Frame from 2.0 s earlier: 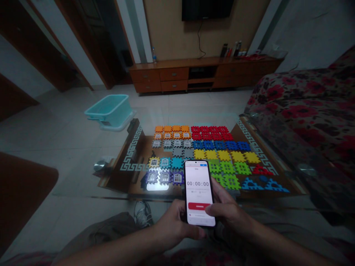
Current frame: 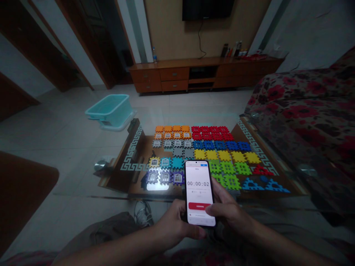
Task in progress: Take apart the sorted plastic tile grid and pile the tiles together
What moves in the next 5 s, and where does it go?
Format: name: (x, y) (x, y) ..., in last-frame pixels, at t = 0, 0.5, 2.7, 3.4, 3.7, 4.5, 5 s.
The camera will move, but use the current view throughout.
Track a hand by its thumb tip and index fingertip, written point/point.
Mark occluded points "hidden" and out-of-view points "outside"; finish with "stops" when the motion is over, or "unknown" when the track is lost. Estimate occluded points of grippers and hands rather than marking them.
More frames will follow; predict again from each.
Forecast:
smartphone: (199, 193) (199, 189) outside outside hidden hidden hidden
yellow tile with white window: (154, 162) (154, 162) (154, 162) hidden hidden (148, 160) (131, 159)
teal tile with white window: (165, 162) (165, 162) hidden hidden hidden (146, 154) (124, 155)
plain teal tiles: (178, 163) (178, 163) (178, 163) (178, 163) (178, 163) (172, 162) (144, 157)
left hand: (209, 241)/(211, 222) (209, 233)/(209, 218) (174, 179)/(179, 174) (168, 190)/(174, 159) (169, 180)/(169, 157) (146, 156)/(146, 147) (124, 154)/(123, 149)
right hand: (210, 212)/(196, 174) (199, 197)/(195, 174) outside (202, 182)/(196, 166) (190, 171)/(187, 160) (182, 171)/(182, 160) (150, 164)/(151, 153)

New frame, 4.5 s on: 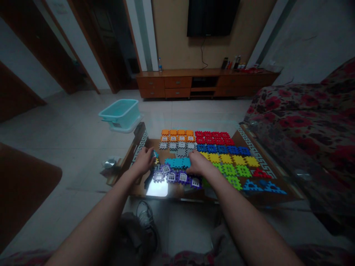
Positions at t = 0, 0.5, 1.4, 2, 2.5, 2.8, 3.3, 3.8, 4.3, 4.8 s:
yellow tile with white window: (156, 160) (140, 159) (140, 159) (140, 159) (140, 159) (140, 159) hidden hidden hidden hidden
teal tile with white window: (155, 154) (135, 154) (131, 156) (131, 156) (131, 156) hidden hidden hidden hidden hidden
plain teal tiles: (179, 163) (153, 157) (140, 142) stops
purple tile with white window: (159, 177) hidden hidden (160, 169) (153, 160) (142, 164) (123, 170) (119, 168) stops
purple tile with white window: (183, 177) (179, 177) (172, 177) (170, 172) (165, 170) (158, 164) (150, 158) (146, 152) stops
lime green lattice tile: (243, 171) (243, 171) (243, 171) (243, 171) (243, 171) (243, 171) (243, 171) (241, 172) (237, 173) (234, 174)
left hand: (154, 157)/(154, 148) (134, 154)/(132, 149) (165, 183)/(171, 166) (163, 174)/(166, 167) (156, 163)/(158, 157) (135, 154)/(136, 149) (152, 160)/(147, 148) (146, 154)/(140, 145) (192, 189)/(195, 170) (192, 187)/(193, 176)
right hand: (188, 171)/(188, 161) (158, 164)/(159, 153) (180, 182)/(177, 170) (171, 179)/(169, 168) (165, 176)/(166, 168) (157, 169)/(159, 161) (158, 163)/(160, 151) (212, 178)/(213, 156) (243, 188)/(238, 173) (237, 191)/(231, 179)

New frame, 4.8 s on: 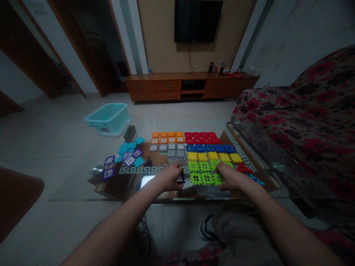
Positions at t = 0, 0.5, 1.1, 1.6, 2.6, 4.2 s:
purple tile with white window: (181, 178) (115, 153) stops
lime green lattice tile: (220, 170) (175, 161) (145, 159) stops
left hand: (181, 186)/(182, 175) (121, 153)/(113, 147) (167, 159)/(167, 150) (171, 163)/(170, 155) (158, 154)/(162, 138) (160, 147)/(164, 138)
right hand: (223, 186)/(217, 176) (175, 167)/(174, 158) (179, 162)/(178, 151) (175, 163)/(176, 156) (178, 156)/(171, 139) (168, 151)/(165, 139)

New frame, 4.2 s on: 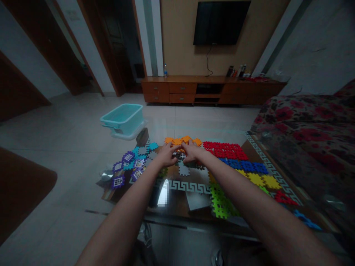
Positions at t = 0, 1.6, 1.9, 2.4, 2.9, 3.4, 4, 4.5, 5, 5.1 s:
orange tiles with white windows: (180, 153) (161, 155) (161, 155) (161, 155) (161, 155) (161, 155) hidden hidden hidden hidden
plain orange tiles: (183, 141) (180, 139) (180, 139) (180, 139) (180, 139) (180, 139) (180, 139) (158, 134) (152, 130) (152, 130)
red lattice tiles: (225, 150) (225, 150) (225, 150) (225, 150) (225, 150) (225, 150) (214, 149) (179, 146) (174, 146) (175, 146)
blue lattice tile: hidden (264, 167) (256, 164) (248, 163) (215, 151) (138, 148) stops
plain yellow tile: hidden (212, 177) (212, 177) (212, 177) (212, 177) (212, 177) (212, 177) (180, 186) (153, 174) (153, 174)
plain yellow tile: hidden (225, 177) (225, 177) (225, 177) (225, 177) (225, 177) (225, 177) (188, 195) stops
left hand: (176, 157)/(181, 147) (208, 167)/(206, 153) (211, 166)/(211, 155) (202, 161)/(201, 159) unknown

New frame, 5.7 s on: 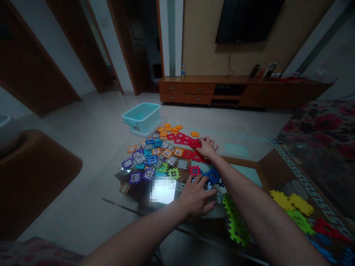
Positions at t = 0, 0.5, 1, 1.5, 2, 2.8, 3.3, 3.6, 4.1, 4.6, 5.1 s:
red lattice tiles: (189, 146) (192, 149) (181, 145) (181, 146) (183, 148) (176, 147) stops
left hand: (216, 205)/(215, 193) (198, 188)/(201, 181) (160, 138)/(158, 137) (160, 144)/(158, 138) (179, 161)/(178, 148) (184, 175)/(185, 163) (181, 172)/(182, 170) (150, 143)/(152, 146) (151, 148)/(147, 142) (155, 149)/(154, 142) (171, 143)/(170, 142)
right hand: (194, 147)/(198, 140) (200, 142)/(200, 138) (183, 138)/(183, 132) (180, 139)/(181, 131) (192, 170)/(192, 150) (196, 163)/(195, 156) (178, 133)/(180, 134) (189, 182)/(190, 160) (192, 176)/(195, 163) (190, 168)/(190, 163) (177, 149)/(173, 148)

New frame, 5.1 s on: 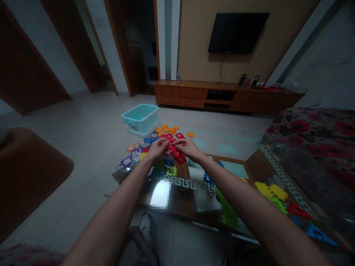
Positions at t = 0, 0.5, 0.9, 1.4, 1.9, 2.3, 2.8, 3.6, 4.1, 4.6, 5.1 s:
bunch of yellow tiles: hidden (240, 185) (240, 185) (240, 185) (245, 186) (239, 178) (211, 161) (176, 141) (162, 146) stops
bunch of blue lattice tiles: (209, 178) (209, 178) (209, 178) (209, 178) (209, 178) (213, 166) (209, 166) (194, 157) (183, 151) (152, 143) (152, 143)
blue lattice tile: hidden hidden hidden hidden hidden hidden hidden hidden (207, 175) (204, 173) (230, 167)
group of lime green tiles: (236, 207) (236, 207) (236, 207) (236, 207) (281, 227) (282, 217) (241, 204) stops
left hand: (171, 142)/(170, 141) (156, 140)/(149, 135) (155, 142)/(153, 136) (169, 143)/(171, 138) (264, 244)/(249, 192) (237, 195)/(234, 175) (215, 179)/(217, 167) unknown

